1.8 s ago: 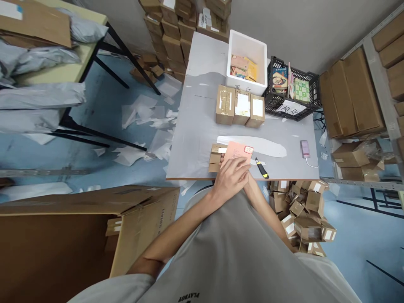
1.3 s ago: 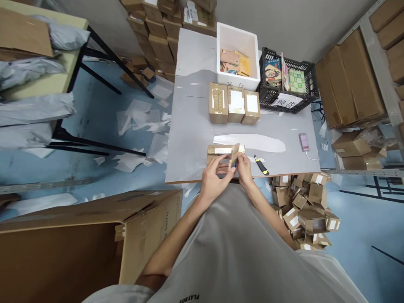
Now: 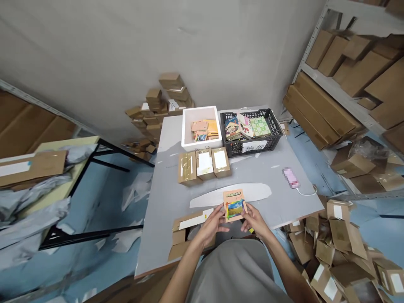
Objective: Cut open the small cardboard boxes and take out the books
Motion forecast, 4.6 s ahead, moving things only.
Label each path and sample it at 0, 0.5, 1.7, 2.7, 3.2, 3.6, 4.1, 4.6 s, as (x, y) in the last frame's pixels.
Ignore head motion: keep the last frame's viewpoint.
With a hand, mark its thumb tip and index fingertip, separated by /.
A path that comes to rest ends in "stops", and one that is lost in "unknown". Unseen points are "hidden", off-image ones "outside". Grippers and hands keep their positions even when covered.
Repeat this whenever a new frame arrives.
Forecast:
small orange book: (234, 205) (206, 129) stops
open small cardboard box: (187, 233) (187, 233) (204, 229) (323, 274) outside outside hidden hidden
left hand: (228, 210)/(227, 203) (195, 149)/(189, 144) (192, 237)/(189, 232) (300, 257)/(300, 247) outside (362, 295)/(362, 295) (272, 224)/(268, 222) (196, 194)/(194, 190)
right hand: (239, 211)/(238, 204) (222, 153)/(223, 146) (217, 225)/(220, 220) (336, 284)/(335, 282) outside outside (290, 208)/(287, 204) (215, 189)/(217, 188)

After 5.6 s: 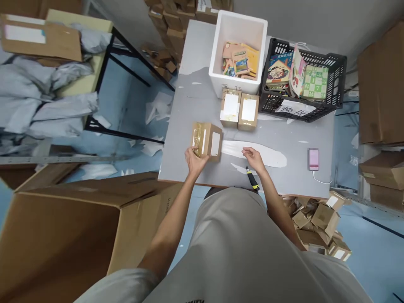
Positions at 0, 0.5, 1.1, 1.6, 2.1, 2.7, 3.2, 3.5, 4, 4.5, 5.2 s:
small cardboard box with shiny tape: (207, 141) (224, 167) (221, 165) (218, 166) (217, 161) (214, 158) (210, 167) (213, 166) (213, 163) (211, 169) (210, 166)
left hand: (210, 156)/(198, 148) (214, 185)/(217, 174) (206, 180)/(202, 163) (200, 174)/(198, 167) (198, 172)/(200, 165) (194, 171)/(194, 162) (190, 172)/(191, 163) (188, 174)/(192, 167) (191, 179)/(194, 169) (190, 178)/(192, 169) (187, 173)/(189, 167)
right hand: (241, 151)/(241, 150) (239, 174)/(240, 168) (235, 176)/(237, 169) (228, 177)/(236, 169) (225, 173)/(232, 167) (226, 173)/(232, 166) (222, 173)/(229, 165) (227, 178)/(231, 172) (225, 176)/(228, 170) stops

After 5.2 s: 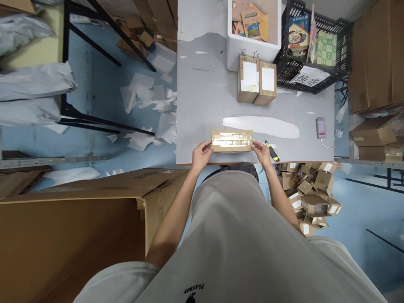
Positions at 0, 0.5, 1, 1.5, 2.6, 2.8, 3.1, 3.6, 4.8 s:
small cardboard box with shiny tape: (232, 141) (230, 145) (240, 145) (239, 144) (243, 142) (243, 141) (230, 143) (227, 144) (232, 143)
left hand: (212, 147)/(212, 142) (212, 150)/(211, 145) (225, 146)/(218, 140) (230, 147)/(225, 142) (231, 142)/(226, 140) (230, 142)/(226, 140) (213, 145)/(211, 140) (210, 145)/(207, 143) (221, 143)/(216, 141)
right hand: (250, 145)/(250, 143) (249, 147)/(249, 148) (263, 146)/(261, 146) (245, 146)/(249, 141) (261, 141)/(259, 139) (258, 141)/(258, 140) (250, 143)/(249, 142) (239, 145)/(246, 145) (242, 145)/(244, 143)

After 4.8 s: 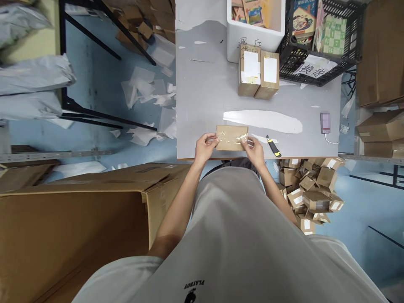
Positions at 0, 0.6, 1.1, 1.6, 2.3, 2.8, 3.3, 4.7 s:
small cardboard box with shiny tape: (232, 138) (242, 136) (246, 138) (230, 139) (232, 140) (233, 139) (233, 137) (229, 138)
left hand: (220, 138)/(216, 135) (222, 137)/(221, 135) (228, 141)/(227, 140) (208, 136)/(210, 142) (217, 146)/(214, 145) (218, 143)/(215, 144) (216, 140)/(215, 138) (243, 84)/(233, 83)
right hand: (242, 140)/(244, 138) (262, 136)/(262, 136) (265, 136)/(262, 136) (252, 136)/(249, 140) (246, 145)/(248, 143) (248, 144)/(248, 146) (251, 139)/(250, 138) (270, 85)/(267, 83)

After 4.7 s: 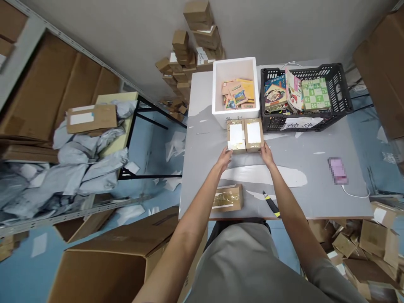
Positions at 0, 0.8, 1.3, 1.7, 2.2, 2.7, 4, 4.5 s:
small cardboard box with shiny tape: (226, 199) (226, 199) (226, 199) (226, 199) (227, 198) (251, 197) stops
small cardboard box with large white label: (236, 136) (222, 143) stops
small cardboard box with white label: (254, 134) (238, 141) (234, 141) stops
black and yellow utility knife: (271, 205) (271, 205) (271, 205) (271, 205) (270, 202) (279, 205) (230, 212) (231, 211)
left hand: (235, 148)/(229, 145) (218, 154)/(217, 152) (216, 155)/(214, 152) (213, 155)/(212, 156) (206, 192)/(211, 190) (236, 203)/(231, 190) (238, 216)/(236, 195) (237, 214)/(236, 194)
right hand: (261, 143)/(262, 138) (245, 150)/(249, 146) (243, 150)/(248, 146) unknown

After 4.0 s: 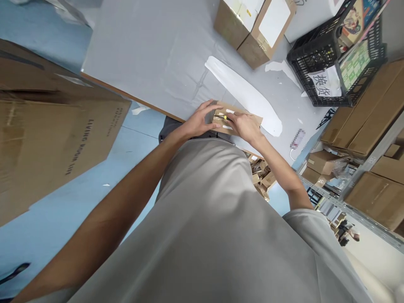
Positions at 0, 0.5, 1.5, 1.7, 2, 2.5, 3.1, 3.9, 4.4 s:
small cardboard box with shiny tape: (235, 120) (235, 118) (225, 119) (221, 116) (222, 115) (236, 118) stops
black and yellow utility knife: (226, 117) (229, 116) (266, 134) (261, 130) (260, 132) (266, 128) (251, 129) (234, 128) (231, 128)
left hand: (222, 128)/(222, 108) (223, 126)/(222, 106) (210, 119)/(207, 100) (201, 116)/(197, 97) (194, 117)/(193, 98) (219, 108)/(219, 102) (227, 110)/(224, 105) (229, 107)/(225, 104) (227, 107)/(225, 105)
right hand: (226, 120)/(227, 119) (228, 118)/(227, 117) (257, 130)/(256, 133) (250, 125)/(250, 129) (250, 122)/(247, 123) (254, 120)/(253, 121) (243, 128)/(243, 128) (229, 127)/(224, 131) (225, 130)/(222, 132)

